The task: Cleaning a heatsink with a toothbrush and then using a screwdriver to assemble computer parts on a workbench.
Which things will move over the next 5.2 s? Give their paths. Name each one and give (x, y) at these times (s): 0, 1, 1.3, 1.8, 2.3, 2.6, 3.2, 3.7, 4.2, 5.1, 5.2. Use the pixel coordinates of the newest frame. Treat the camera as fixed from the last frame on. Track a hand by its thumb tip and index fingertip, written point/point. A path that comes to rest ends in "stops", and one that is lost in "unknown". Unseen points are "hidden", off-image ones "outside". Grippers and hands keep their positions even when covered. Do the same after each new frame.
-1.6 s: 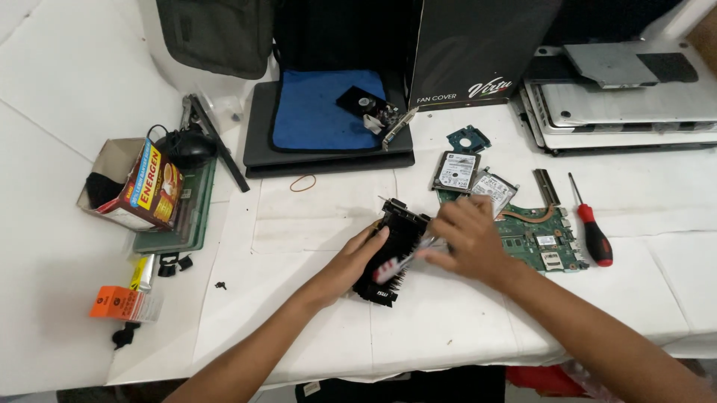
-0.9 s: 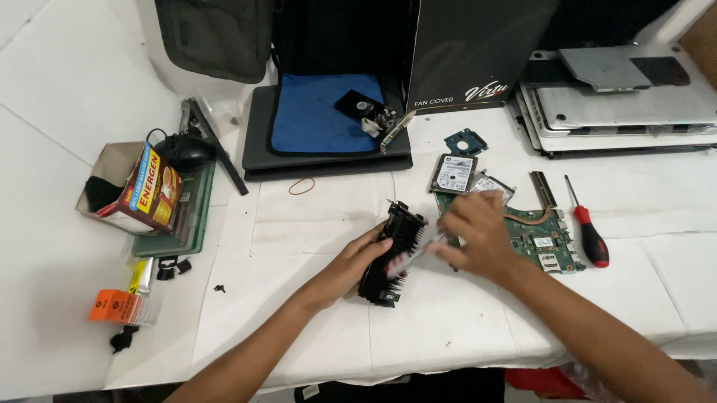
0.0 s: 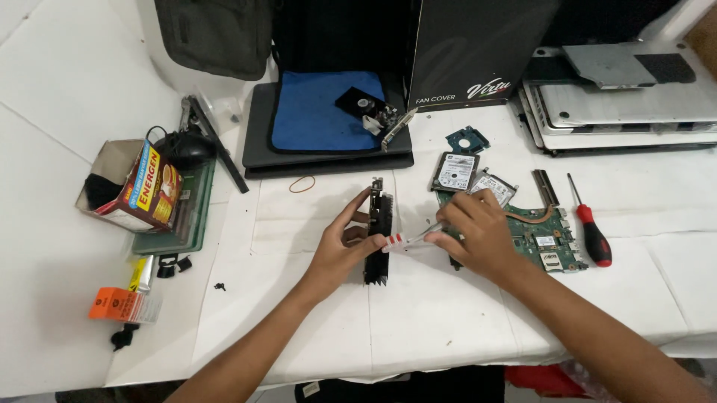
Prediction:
black graphics card with heatsink: (379, 233) (379, 238) (370, 239) (370, 242) (372, 245) (373, 245) (376, 242) (385, 245) (399, 246) (405, 258) (407, 259)
clear toothbrush with red and white bristles: (421, 236) (413, 240) (403, 252) (397, 263) (405, 246) (389, 279) (489, 191) (516, 234) stops
red and black screwdriver: (590, 226) (590, 226) (590, 226) (590, 226) (590, 226) (590, 226) (590, 226) (592, 223) (606, 191) (450, 191) (453, 192)
left hand: (385, 237)/(365, 191) (364, 214)/(383, 201) (360, 208)/(378, 201) (365, 210)/(372, 208) (367, 214)/(372, 214) (369, 216)/(374, 211) (383, 227)/(375, 208) (389, 232)/(383, 211) (395, 233)/(393, 208) (396, 250)/(391, 229) (401, 253)/(393, 229)
right hand: (422, 238)/(442, 223) (422, 239)/(435, 233) (413, 254)/(416, 244) (414, 259)/(408, 251) (429, 238)/(417, 230) (407, 273)/(404, 266) (492, 195)/(488, 184) (577, 211)/(605, 229) (616, 195)/(614, 176) (449, 201)/(479, 153) (447, 204)/(498, 153)

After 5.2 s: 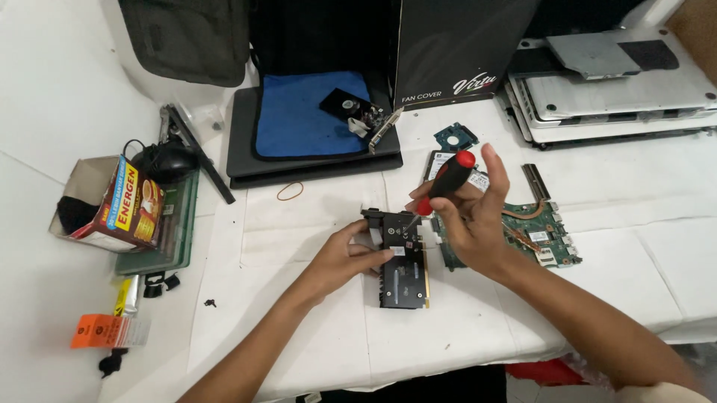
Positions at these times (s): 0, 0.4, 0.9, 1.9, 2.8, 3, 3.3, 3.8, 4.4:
red and black screwdriver: (440, 190) (434, 196) (434, 200) (434, 206) (429, 212) (418, 205) (430, 199) (422, 204) (409, 202)
left hand: (393, 252)/(384, 228) (388, 262)/(374, 238) (386, 263)/(364, 236) (384, 265)/(358, 237) (420, 245)/(425, 239) (423, 245)/(423, 237) (426, 246)/(423, 238) (421, 239)/(425, 235) (424, 243)/(411, 234)
right hand: (436, 202)/(485, 147) (435, 207)/(470, 150) (431, 211)/(455, 158) (426, 221)/(442, 169) (413, 234)/(416, 211) (425, 219)/(451, 170) (410, 220)/(421, 204) (416, 223)/(407, 191) (409, 228)/(426, 201)

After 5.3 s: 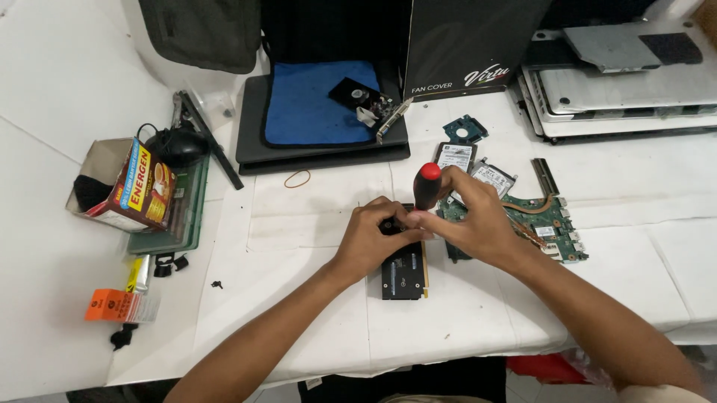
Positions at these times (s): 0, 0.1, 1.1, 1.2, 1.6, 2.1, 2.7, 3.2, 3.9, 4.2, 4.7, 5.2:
red and black screwdriver: (426, 194) (428, 190) (431, 188) (439, 192) (434, 193) (428, 175) (392, 151) (435, 196) (451, 257) (440, 243) (440, 195) (494, 161)
left hand: (428, 235)/(413, 225) (429, 237)/(416, 225) (419, 229)/(415, 222) (426, 232)/(418, 220) (424, 228)/(422, 219) (415, 217)/(420, 211) (391, 195)/(395, 190) (408, 217)/(415, 212) (406, 244)/(414, 239) (400, 240)/(409, 234) (414, 227)/(423, 223) (411, 309)/(423, 231)
right hand: (413, 215)/(434, 196) (413, 211)/(429, 200) (412, 214)/(422, 198) (415, 209)/(419, 201) (424, 207)/(409, 190) (426, 191)/(412, 185) (414, 248)/(414, 239) (432, 205)/(422, 190) (319, 135)/(320, 135) (318, 140)/(316, 129) (468, 207)/(421, 189) (485, 170)/(458, 164)

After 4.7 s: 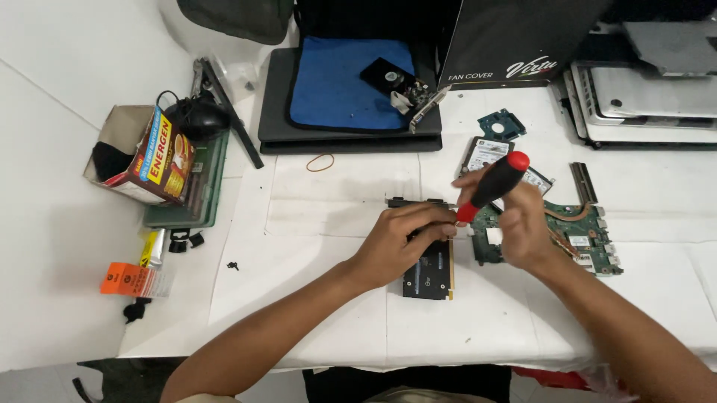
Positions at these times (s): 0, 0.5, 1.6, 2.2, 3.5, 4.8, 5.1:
black graphics card with heatsink: (429, 257) (439, 244) (430, 206) (430, 206) (435, 207) (433, 197) (431, 194)
red and black screwdriver: (485, 193) (551, 160) (540, 179) (529, 177) (505, 192) (487, 205) (481, 199)
left hand: (453, 224)/(463, 221) (439, 308)/(458, 228) (363, 329)/(349, 265) (354, 320)/(347, 259) (436, 231)/(456, 207) (449, 240)/(459, 231) (450, 235)/(457, 227)
right hand: (519, 209)/(462, 183) (541, 170)/(507, 160) (525, 194)/(499, 176) (514, 192)/(491, 183) (481, 210)/(539, 161) (475, 218)/(476, 183) (452, 235)/(454, 195)

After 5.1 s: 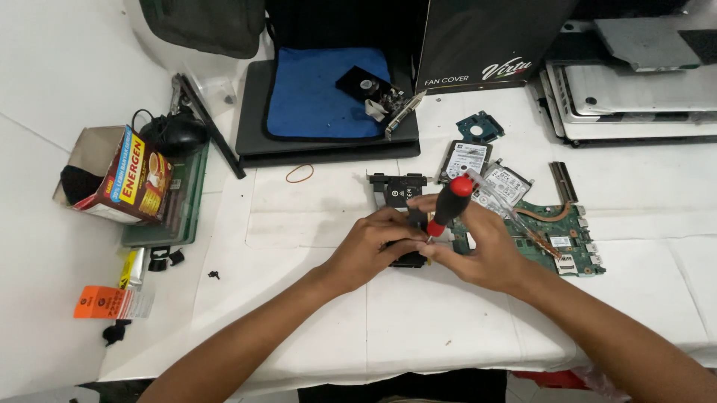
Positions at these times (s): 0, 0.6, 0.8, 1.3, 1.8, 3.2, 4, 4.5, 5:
black graphics card with heatsink: (402, 205) (404, 207) (404, 207) (402, 207) (403, 206) (404, 206) (406, 219) stops
red and black screwdriver: (447, 210) (435, 212) (436, 214) (428, 211) (432, 218) (433, 194) (511, 164) (504, 183) (487, 180)
left hand: (422, 246)/(430, 238) (421, 247)/(419, 237) (425, 252)/(427, 245) (425, 252)/(417, 244) (427, 253)/(416, 246) (428, 260)/(415, 240) (364, 182)/(368, 174) (321, 125)/(325, 104) (355, 188)/(367, 171)
right hand: (420, 248)/(421, 207) (420, 245)/(422, 233) (425, 243)/(426, 236) (422, 248)/(424, 232) (421, 250)/(424, 232) (424, 239)/(431, 234) (461, 199)/(473, 182) (459, 201)/(457, 191) (444, 208)/(478, 150)

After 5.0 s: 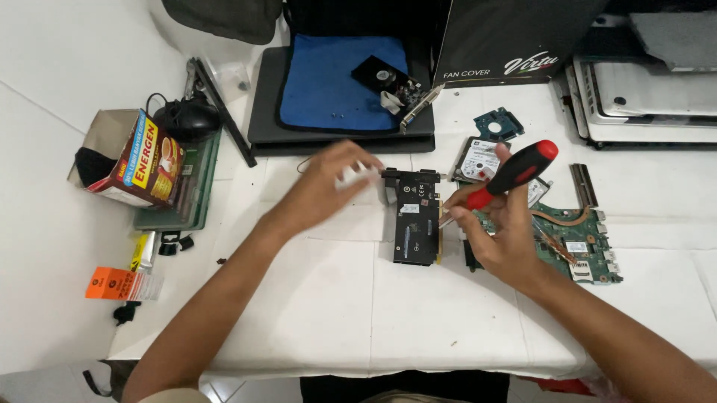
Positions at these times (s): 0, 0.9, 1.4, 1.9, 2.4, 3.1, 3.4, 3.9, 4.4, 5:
red and black screwdriver: (502, 181) (459, 204) (449, 207) (435, 212) (429, 210) (416, 209) (421, 210) (410, 207) (420, 207) (424, 218)
left hand: (366, 183)/(379, 167) (416, 273)/(427, 225) (414, 272)/(424, 226) (413, 272)/(425, 225) (406, 239)/(424, 202) (415, 234)/(418, 218) (424, 239)/(412, 218) (417, 237)/(406, 212) (419, 238)/(417, 212) (414, 240)/(416, 230)
right hand: (456, 208)/(494, 150) (424, 234)/(440, 207) (419, 236)/(430, 214) (406, 233)/(419, 238) (413, 234)/(419, 236) (408, 238)/(413, 221) (413, 231)/(419, 227) (409, 242)/(415, 220) (410, 234)/(422, 234) (405, 241)/(421, 239)

